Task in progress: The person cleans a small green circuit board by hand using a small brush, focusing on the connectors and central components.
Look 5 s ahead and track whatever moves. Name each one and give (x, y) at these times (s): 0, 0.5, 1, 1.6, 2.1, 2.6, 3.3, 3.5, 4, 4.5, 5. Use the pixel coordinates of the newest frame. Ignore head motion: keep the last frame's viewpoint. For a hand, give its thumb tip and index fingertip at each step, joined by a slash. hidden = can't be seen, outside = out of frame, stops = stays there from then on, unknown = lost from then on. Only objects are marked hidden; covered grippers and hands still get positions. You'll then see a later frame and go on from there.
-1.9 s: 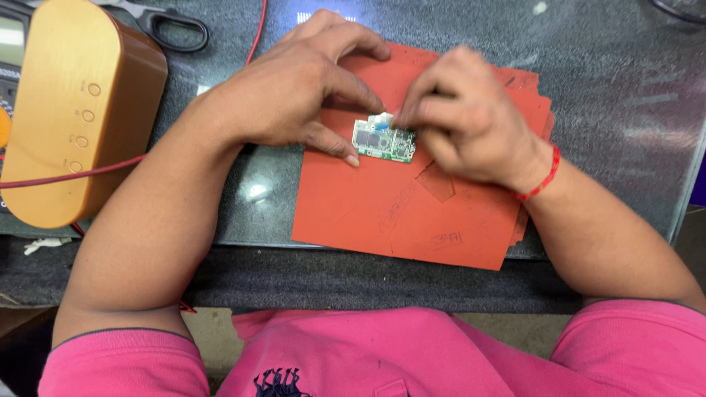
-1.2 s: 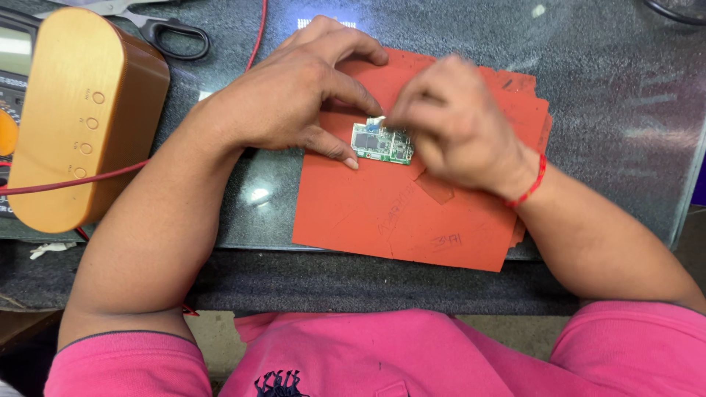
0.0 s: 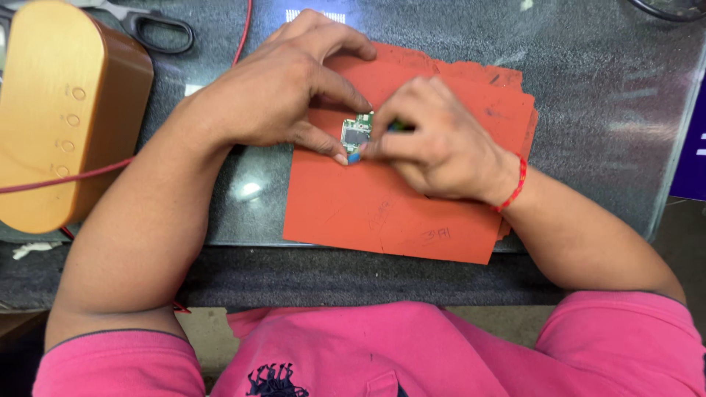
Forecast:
small green circuit board: (362, 133) (376, 134) (376, 137) (372, 135) (375, 134) (378, 130) (376, 131) (371, 132) (361, 131) (359, 128) (370, 137)
small brush with blue head: (363, 151) (380, 118) (368, 130) (366, 130) (368, 108) (392, 116) (399, 137) (380, 143) (359, 141) (358, 141) (366, 113)
left hand: (336, 165)/(364, 111) (340, 159)/(367, 104) (343, 165)/(372, 95) (340, 162)/(367, 100) (332, 161)/(363, 96) (341, 157)/(366, 106) (339, 154)/(364, 104) (340, 154)/(365, 101) (334, 159)/(368, 93) (331, 159)/(371, 65) (340, 161)/(380, 64)
right hand: (391, 149)/(373, 154) (395, 126)/(386, 127) (404, 132)/(377, 138) (402, 130)/(390, 135) (389, 129)/(384, 133) (424, 122)/(408, 124) (428, 128)/(419, 136) (413, 133)/(402, 143) (386, 132)/(376, 140) (387, 134)/(386, 136) (399, 113)/(386, 117)

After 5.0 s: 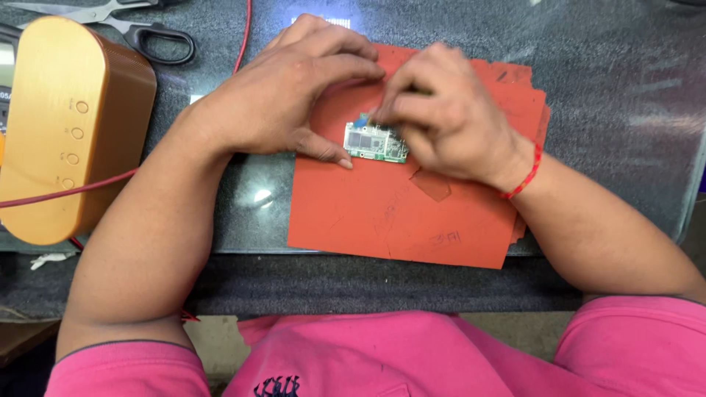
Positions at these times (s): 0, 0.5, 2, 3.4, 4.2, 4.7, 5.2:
small green circuit board: (375, 141) (376, 136) (375, 136) (354, 141) (366, 138) (372, 133) (360, 137)
small brush with blue head: (371, 117) (375, 113) (382, 133) (350, 165) (358, 132) (381, 128) (356, 143)
left hand: (345, 166)/(383, 67) (341, 164)/(376, 74) (353, 121)/(355, 108) (355, 121)/(363, 110) (353, 116)/(357, 111) (353, 115)/(359, 109) (345, 124)/(361, 114)
right hand: (404, 115)/(391, 120) (405, 117)/(390, 123) (410, 135)/(398, 142) (376, 151)/(365, 160) (393, 130)/(377, 141) (402, 131)/(395, 139) (398, 133)/(374, 141)

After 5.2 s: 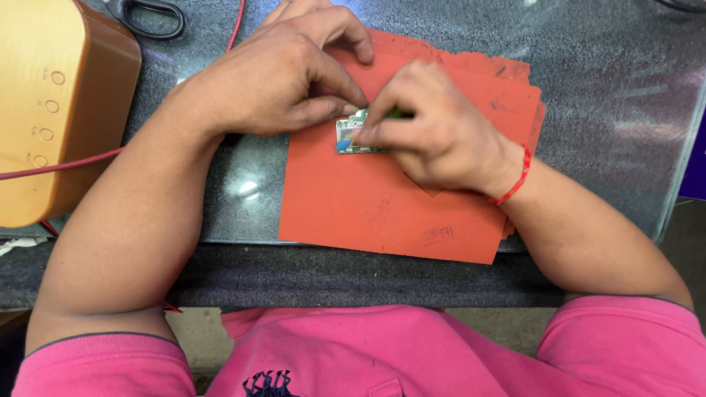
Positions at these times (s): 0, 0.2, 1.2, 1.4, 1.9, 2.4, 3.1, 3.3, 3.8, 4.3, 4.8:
small green circuit board: (357, 131) (367, 131) (365, 125) (368, 125) (361, 138) (351, 78) (365, 115) (364, 116) (362, 120) (363, 115) (363, 111)
small brush with blue head: (353, 138) (363, 118) (387, 137) (395, 130) (412, 97) (408, 52) (372, 122) (373, 134) (360, 124) (392, 101) (394, 82)
left hand: (343, 117)/(359, 108) (344, 117)/(360, 108) (362, 140)/(381, 98) (359, 144)/(373, 101) (359, 151)/(370, 115) (349, 98)/(307, 60) (362, 161)/(349, 89) (353, 163)/(350, 87) (354, 169)/(371, 42) (352, 157)/(369, 83) (341, 146)/(347, 87)
right hand: (396, 129)/(372, 136) (388, 123)/(369, 130) (412, 133)/(411, 133) (431, 128)/(424, 128) (442, 92)/(427, 90) (436, 54)/(428, 56) (405, 108)/(393, 116) (409, 119)/(398, 126) (398, 125)/(378, 125) (426, 97)/(411, 105) (415, 88)/(400, 98)

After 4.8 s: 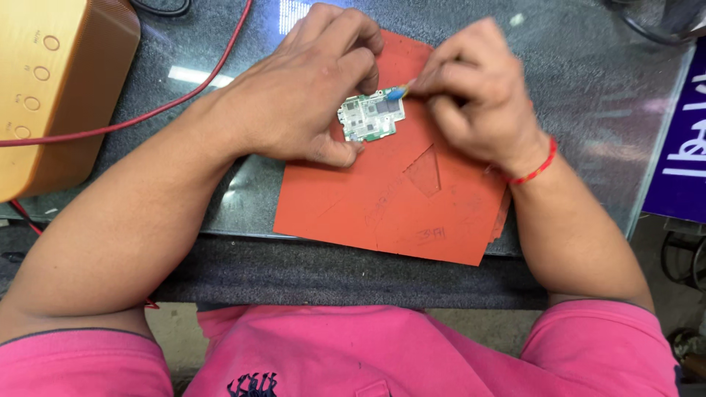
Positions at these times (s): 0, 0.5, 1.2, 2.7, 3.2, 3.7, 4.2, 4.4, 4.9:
small green circuit board: (371, 115) (373, 116) (377, 120) (371, 127) (369, 129) (372, 123) (374, 120) (375, 118) (364, 121)
small brush with blue head: (404, 89) (408, 97) (401, 121) (389, 118) (401, 115) (406, 102) (422, 96) (409, 97) (364, 123)
left hand: (345, 148)/(357, 90) (341, 146)/(370, 93) (344, 149)/(362, 95) (343, 164)/(364, 98) (343, 165)/(364, 99) (344, 158)/(364, 99) (345, 155)/(365, 95) (346, 157)/(363, 96) (336, 157)/(370, 78)
right hand: (423, 98)/(409, 106) (435, 111)/(420, 119) (427, 115)/(415, 121) (420, 119)/(410, 125) (430, 118)/(419, 120) (431, 106)/(419, 112) (447, 98)/(433, 104) (430, 103)/(414, 111) (403, 120)/(381, 124)

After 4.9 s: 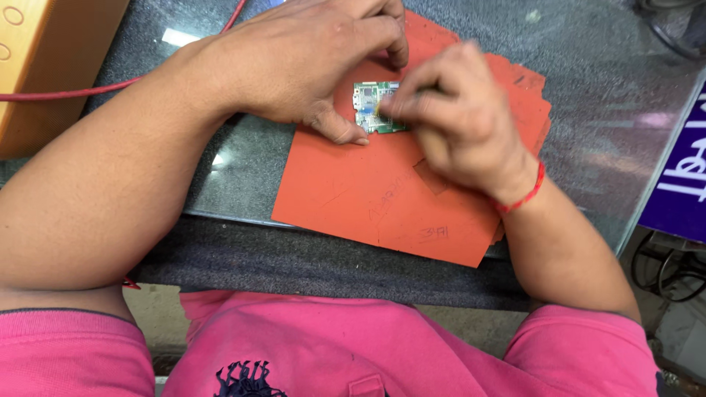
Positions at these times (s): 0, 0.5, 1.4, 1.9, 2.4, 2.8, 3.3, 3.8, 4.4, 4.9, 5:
small green circuit board: (378, 106) (393, 104) (384, 105) (389, 98) (390, 97) (384, 100) (384, 108) (379, 108) (382, 105) (384, 98) (386, 99)
small brush with blue head: (378, 108) (414, 92) (381, 83) (422, 80) (429, 71) (398, 113) (410, 94) (377, 86) (408, 113) (413, 103) (408, 106)
left hand: (346, 143)/(389, 60) (359, 142)/(391, 76) (347, 139)/(400, 54) (352, 139)/(389, 71) (348, 132)/(386, 78) (346, 129)/(390, 68) (356, 145)/(364, 78) (353, 145)/(385, 55) (354, 142)/(391, 65) (343, 128)/(387, 73) (345, 128)/(391, 73)
right hand: (420, 108)/(397, 110) (441, 92)/(428, 104) (413, 95)/(401, 98) (442, 99)/(428, 104) (447, 83)/(437, 83) (430, 105)/(428, 111) (434, 96)/(426, 102) (404, 106)/(388, 109) (448, 110)/(439, 115) (451, 106)/(438, 112) (450, 107)/(435, 107)

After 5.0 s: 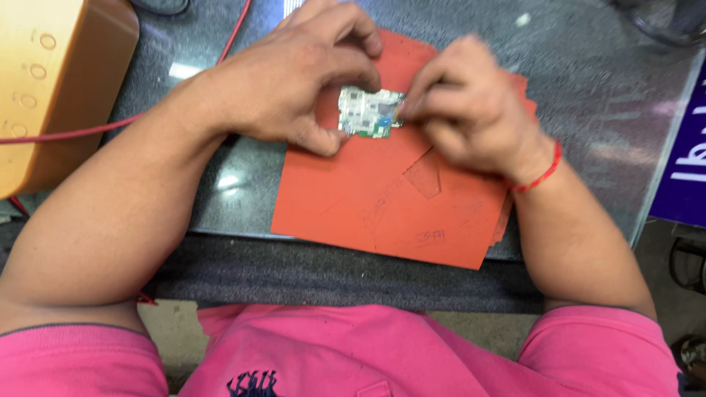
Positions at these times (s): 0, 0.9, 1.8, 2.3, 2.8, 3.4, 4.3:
small brush with blue head: (394, 117) (364, 88) (384, 118) (363, 90) (386, 86) (354, 115) (399, 91)
left hand: (332, 142)/(372, 87) (334, 141)/(377, 59) (337, 143)/(352, 93) (341, 148)/(363, 66) (343, 149)/(364, 72) (342, 146)/(370, 62) (340, 138)/(362, 79)
right hand: (435, 115)/(419, 117) (396, 95)/(372, 101) (433, 115)/(412, 120) (400, 97)/(370, 99) (415, 96)/(403, 101) (392, 119)/(376, 121) (432, 91)/(422, 100)

